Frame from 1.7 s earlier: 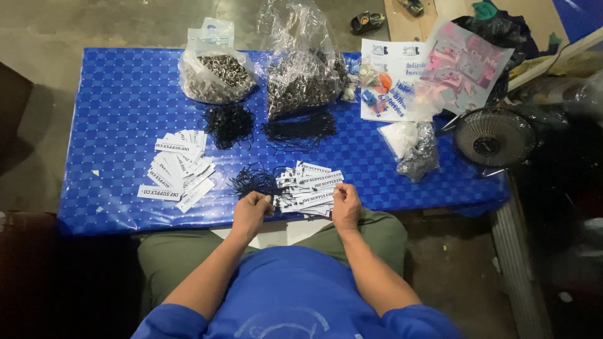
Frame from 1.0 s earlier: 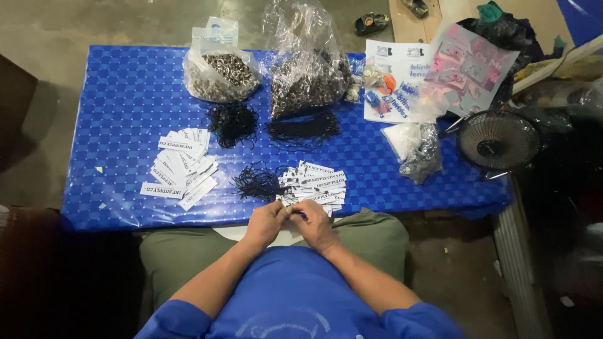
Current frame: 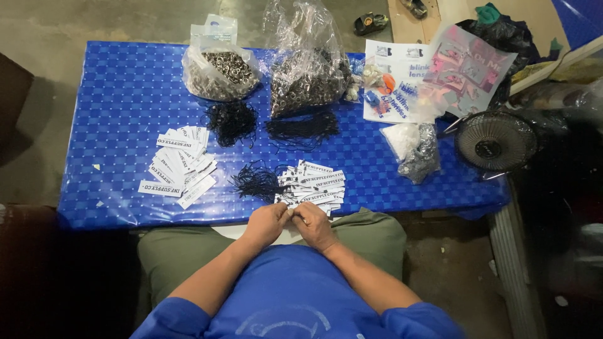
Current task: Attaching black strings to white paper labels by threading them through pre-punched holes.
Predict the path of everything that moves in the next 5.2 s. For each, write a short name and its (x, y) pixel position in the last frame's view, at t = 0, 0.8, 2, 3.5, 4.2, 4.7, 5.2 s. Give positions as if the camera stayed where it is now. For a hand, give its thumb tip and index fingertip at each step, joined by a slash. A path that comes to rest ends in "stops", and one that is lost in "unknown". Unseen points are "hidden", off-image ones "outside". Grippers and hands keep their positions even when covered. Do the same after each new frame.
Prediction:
white printed paper label: (160, 188) (153, 188) (182, 175) (275, 212) (284, 216) (283, 220) (281, 225)
thin black string: (290, 212) (301, 206) (300, 207) (295, 195) (291, 195) (290, 199) (285, 204)
left hand: (290, 212)/(284, 218) (178, 204)/(167, 187) (187, 186)/(183, 182) (276, 203)/(281, 192) (285, 207)/(288, 194) (289, 212)/(291, 198) (282, 206)/(285, 207)
right hand: (291, 214)/(294, 219) (302, 205)/(305, 207) (299, 208)/(301, 210) (298, 199)/(300, 204) (290, 196)/(295, 202) (292, 197)/(295, 204) (285, 205)/(290, 210)

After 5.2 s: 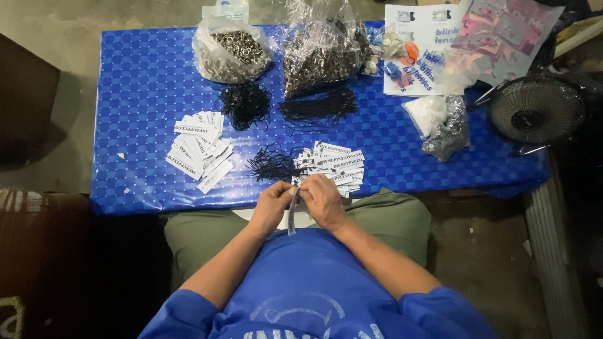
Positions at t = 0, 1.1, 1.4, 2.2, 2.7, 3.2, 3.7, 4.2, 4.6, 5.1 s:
white printed paper label: (292, 211) (300, 204) (307, 204) (309, 210) (305, 192) (320, 191) (333, 180) (340, 160) stops
thin black string: (299, 188) (299, 183) (298, 180) (305, 182) (300, 178) (295, 176) (279, 170) (287, 166) hidden hidden
left hand: (296, 190)/(300, 191) (295, 186)/(298, 187) (295, 179)/(301, 183) (302, 181)/(304, 184) (292, 179)/(296, 186) (263, 169)/(275, 173) (231, 166)/(239, 168) (244, 175)/(244, 179) (241, 184)/(239, 175) (284, 202)/(262, 172)
right hand: (298, 189)/(304, 194) (302, 185)/(305, 191) (306, 178)/(308, 190) (310, 180)/(312, 192) (306, 190)/(305, 186) (323, 177)/(321, 177) (335, 170)/(333, 167) (328, 177)/(326, 176) (341, 175)/(336, 168) (361, 151)/(364, 138)

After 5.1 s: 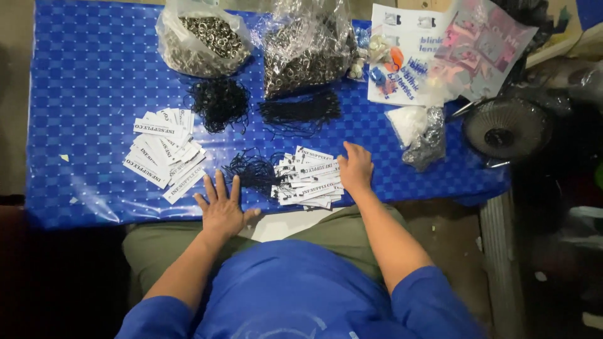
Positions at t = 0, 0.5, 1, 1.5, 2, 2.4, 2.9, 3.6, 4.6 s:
right hand: (341, 157)/(345, 144) (330, 145)/(330, 128) (332, 145)/(330, 129) (328, 144)/(326, 124) (327, 144)/(326, 133) (328, 144)/(329, 129) (333, 144)/(333, 132) (336, 132)/(338, 130) (334, 128)/(330, 124)

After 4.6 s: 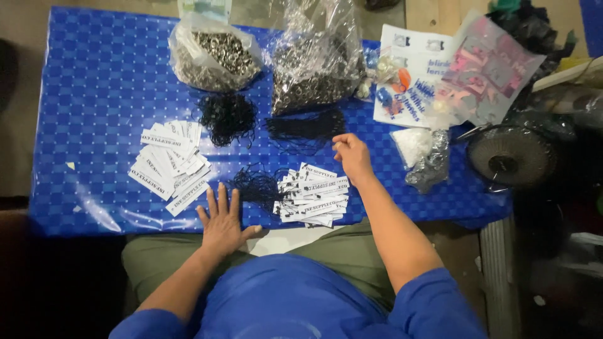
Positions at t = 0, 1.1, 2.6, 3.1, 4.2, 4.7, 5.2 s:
white printed paper label: (164, 139) (164, 139) (164, 139) (164, 139) (167, 136) (169, 143) (178, 159)
thin black string: (326, 144) (305, 186) (292, 229) (306, 221) (305, 223) stops
fanned stack of white labels: (165, 169) (165, 169) (165, 169) (165, 169) (162, 167) (168, 172) (169, 182)
left hand: (262, 229)/(236, 192) (269, 187)/(266, 185) (292, 228)/(286, 231) (194, 205)/(179, 195) (183, 166)/(183, 141) (180, 160)/(179, 156) (174, 165)/(168, 166)
right hand: (340, 146)/(336, 142) (343, 194)/(339, 191) (292, 232)/(293, 237) (312, 219)/(312, 221) (306, 224)/(308, 227) (300, 223)/(302, 229) (304, 226)/(305, 231)

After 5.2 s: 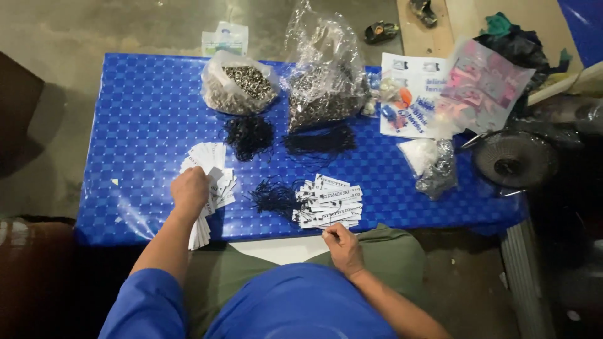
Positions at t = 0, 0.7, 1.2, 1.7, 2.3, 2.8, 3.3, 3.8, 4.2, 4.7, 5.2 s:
white printed paper label: (209, 177) (229, 198) (301, 229) (301, 220) (314, 236) (304, 247) (304, 249) (304, 251) (309, 245) (348, 204) (360, 199)
thin black string: (325, 233) (325, 233) (302, 233) (306, 221) (320, 219) (310, 225) (311, 227) (304, 225) (311, 229) (308, 221) (309, 215)
left hand: (205, 182)/(200, 183) (217, 192)/(209, 172) (294, 211)/(287, 193) (299, 207)/(299, 196) (317, 229)/(317, 217) (307, 228)/(307, 229) (306, 227)/(304, 234) (299, 223)/(300, 231) (302, 225)/(301, 231) (285, 217)/(287, 216) (266, 213)/(269, 213)
right hand: (326, 232)/(327, 238) (324, 231)/(325, 235) (301, 238)/(301, 239) (312, 226)/(309, 225) (323, 218)/(324, 224) (313, 229)/(316, 235) (314, 231)/(316, 227) (315, 240)/(309, 227) (324, 230)/(325, 238) (336, 215)/(336, 218) (348, 211)/(349, 215)

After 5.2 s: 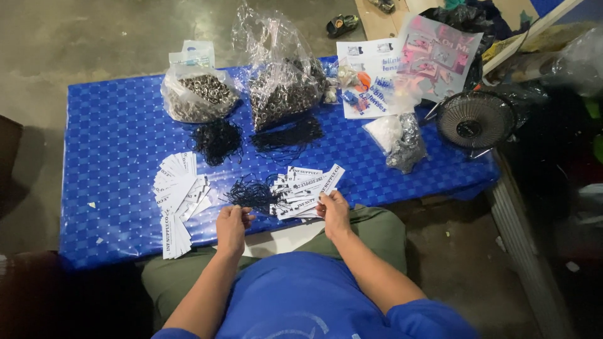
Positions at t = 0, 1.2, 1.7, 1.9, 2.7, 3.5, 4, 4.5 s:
white printed paper label: (331, 182) (309, 173) stops
thin black string: hidden hidden hidden (302, 149) (304, 148) (312, 130) (285, 182) (296, 187)
left hand: (239, 209)/(242, 208) (253, 221)/(235, 197) (263, 225)/(242, 201) (263, 224)/(241, 201) unknown
right hand: (322, 195)/(323, 199) (325, 172)/(326, 162) (319, 156)/(321, 142) (317, 155)/(320, 149) (319, 152)/(321, 149) (325, 126)/(324, 122) (292, 185)/(286, 184) (332, 181)/(330, 178)

